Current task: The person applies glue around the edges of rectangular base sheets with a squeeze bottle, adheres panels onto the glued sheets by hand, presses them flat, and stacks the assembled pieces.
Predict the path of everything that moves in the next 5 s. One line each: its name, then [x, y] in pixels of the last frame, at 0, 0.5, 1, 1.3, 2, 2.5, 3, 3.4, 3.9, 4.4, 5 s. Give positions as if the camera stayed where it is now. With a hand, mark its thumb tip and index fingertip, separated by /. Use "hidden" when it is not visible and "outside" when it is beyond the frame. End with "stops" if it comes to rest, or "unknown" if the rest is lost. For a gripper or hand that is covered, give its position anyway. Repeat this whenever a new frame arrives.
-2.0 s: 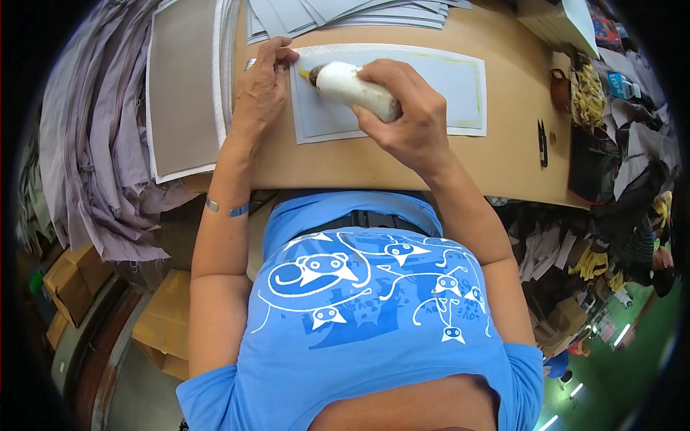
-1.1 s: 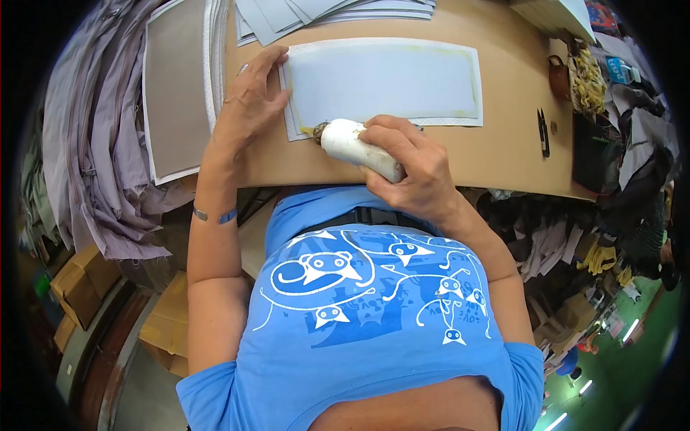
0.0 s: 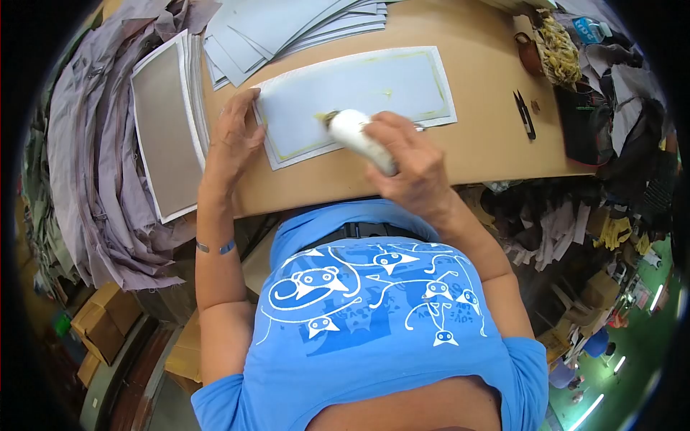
white glue squeeze bottle: [358, 137] [510, 102] [502, 80] [510, 79] stops
grey-brown panel with pale blue back: [354, 101] [354, 101] [354, 101] [354, 101] [354, 101] [354, 103] [352, 103] [355, 104] [366, 105] [249, 68] outside
grey-brown panel with pale blue back: [287, 17] [287, 17] outside outside [304, 9] stops
left hand: [260, 127]/[256, 92] [246, 90]/[243, 75] [301, 16]/[304, 4] [290, 15]/[301, 3] [285, 33]/[278, 10] [251, 113]/[251, 93] [262, 149]/[254, 122] [263, 145]/[244, 121] [257, 150]/[254, 132] [254, 158]/[231, 142] [223, 109]/[231, 100]
right hand: [380, 160]/[373, 127] [532, 121]/[523, 105] [497, 98]/[520, 83] [441, 48]/[449, 23] outside [453, 73]/[445, 64] [451, 96]/[444, 70] [453, 93]/[450, 75] [464, 76]/[465, 65] outside unknown

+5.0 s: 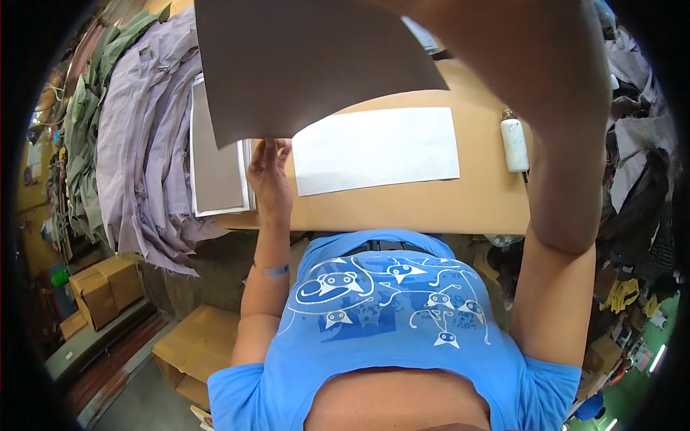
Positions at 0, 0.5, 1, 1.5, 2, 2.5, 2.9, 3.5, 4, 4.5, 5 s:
grey-brown panel with pale blue back: [307, 59] [374, 70] [379, 149] [375, 151] stops
left hand: [268, 140]/[276, 134] [268, 132]/[259, 122] [299, 165]/[285, 155] [299, 166]/[287, 159] [300, 168]/[288, 161] [300, 169]/[290, 163] [301, 169]/[291, 164] [299, 171]/[299, 154] [300, 172]/[301, 155] [370, 167]/[373, 133] unknown
right hand: outside [479, 22]/[474, 4] [456, 133]/[459, 114] [450, 134]/[454, 113] [450, 134]/[452, 113] [447, 137]/[458, 114] stops

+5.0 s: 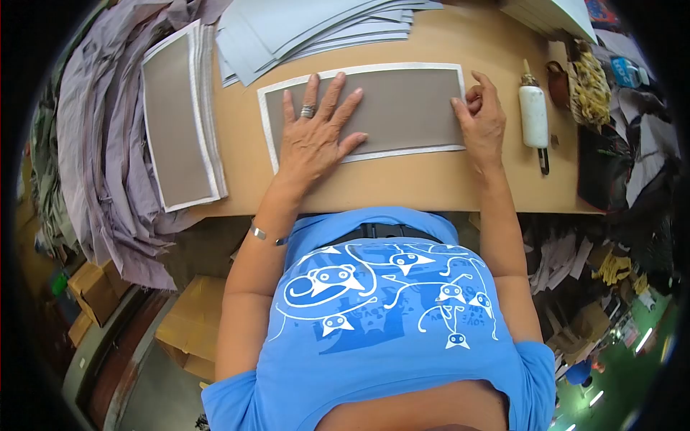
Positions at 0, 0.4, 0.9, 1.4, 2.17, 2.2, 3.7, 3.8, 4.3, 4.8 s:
grey-brown panel with pale blue back: [364, 111] [364, 111] [364, 111] [364, 111] [364, 111] [364, 111] [370, 128] [369, 131] [178, 118] [181, 112]
white rectangular base sheet: [363, 111] [363, 111] [363, 111] [363, 111] [363, 111] [363, 111] [370, 128] [369, 131] [178, 119] [181, 112]
right hand: [455, 102]/[469, 75] [455, 100]/[448, 81] [386, 114]/[409, 66] [410, 107]/[435, 65] [399, 97]/[433, 55] [396, 97]/[429, 56] [471, 99]/[481, 69] [484, 103]/[489, 74] [465, 98]/[477, 73] [505, 49]/[517, 22]

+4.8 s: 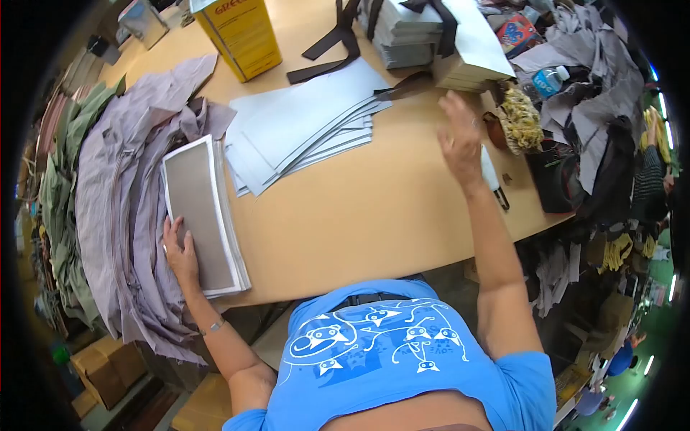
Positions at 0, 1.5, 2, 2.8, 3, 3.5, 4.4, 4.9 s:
white glue squeeze bottle: [489, 170] [489, 170] [489, 170] [489, 170] [489, 170] [479, 162] [474, 170] [468, 175]
grey-brown panel with pale blue back: [305, 111] [305, 111] [313, 109] [364, 198] stops
white rectangular base sheet: [478, 38] [340, 216] [362, 196] stops
left hand: [187, 237]/[179, 219] [300, 142]/[289, 119] [276, 158]/[295, 134] [315, 240]/[337, 217] [316, 239]/[337, 215] [340, 238]/[337, 208] unknown
right hand: [440, 127]/[442, 102] [360, 210]/[351, 180] [353, 228]/[348, 193] [410, 192]/[411, 162] [418, 196]/[421, 166] [477, 181]/[495, 157] [477, 181]/[485, 162] [476, 186]/[479, 166]

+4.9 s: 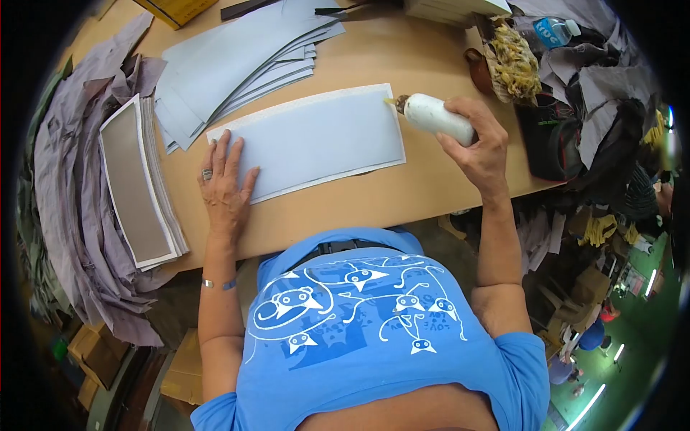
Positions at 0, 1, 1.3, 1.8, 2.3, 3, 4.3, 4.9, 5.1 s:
white glue squeeze bottle: [436, 117] [445, 188] [435, 195] [373, 217] [255, 239] [226, 177] [369, 146] [281, 164] [226, 179]
left hand: [255, 170]/[240, 140] [253, 168]/[240, 140] [254, 169]/[242, 145] [229, 165]/[232, 148] [223, 166]/[229, 151] [213, 160]/[206, 144] [206, 150]/[212, 143] [209, 153]/[212, 143] [221, 159]/[213, 144]
right hand: [446, 133]/[451, 108] [453, 199]/[458, 176] [441, 207]/[454, 184] [387, 226]/[401, 204] [298, 240]/[282, 220] [264, 170]/[268, 140] [396, 146]/[411, 131] [328, 160]/[336, 136] [284, 169]/[278, 145]

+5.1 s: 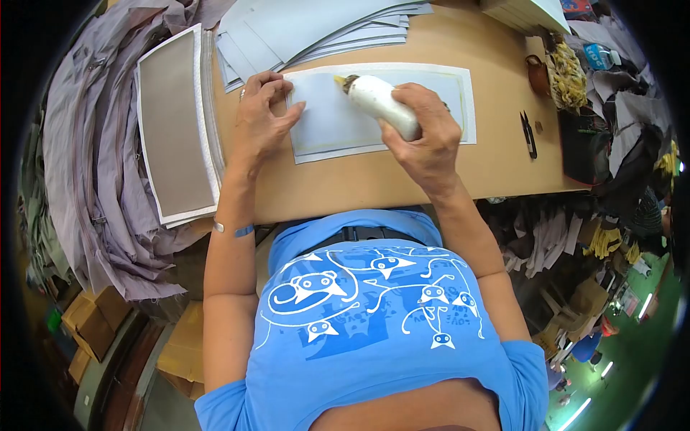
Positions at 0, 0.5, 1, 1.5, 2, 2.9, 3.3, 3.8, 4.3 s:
white glue squeeze bottle: [381, 103] [365, 102] [478, 128] [508, 136] [528, 123] [526, 109] stops
grey-brown panel with pale blue back: [377, 111] [377, 111] [377, 111] [381, 107] [379, 106] [379, 99] [390, 101] [383, 109] [380, 111]
left hand: [299, 103]/[291, 87] [303, 109]/[288, 76] [301, 106]/[289, 81] [305, 107]/[293, 77] [293, 129]/[291, 103] [286, 110]/[285, 106] [274, 122]/[269, 115] [298, 110]/[277, 103] [296, 113]/[273, 108]
right hand: [387, 121]/[396, 94] [368, 124]/[373, 95] [464, 142]/[482, 122] [493, 145]/[512, 131] [512, 132]/[533, 124] [465, 137]/[474, 124] [514, 109]/[521, 102] [475, 78]/[478, 65] [465, 78]/[468, 65]

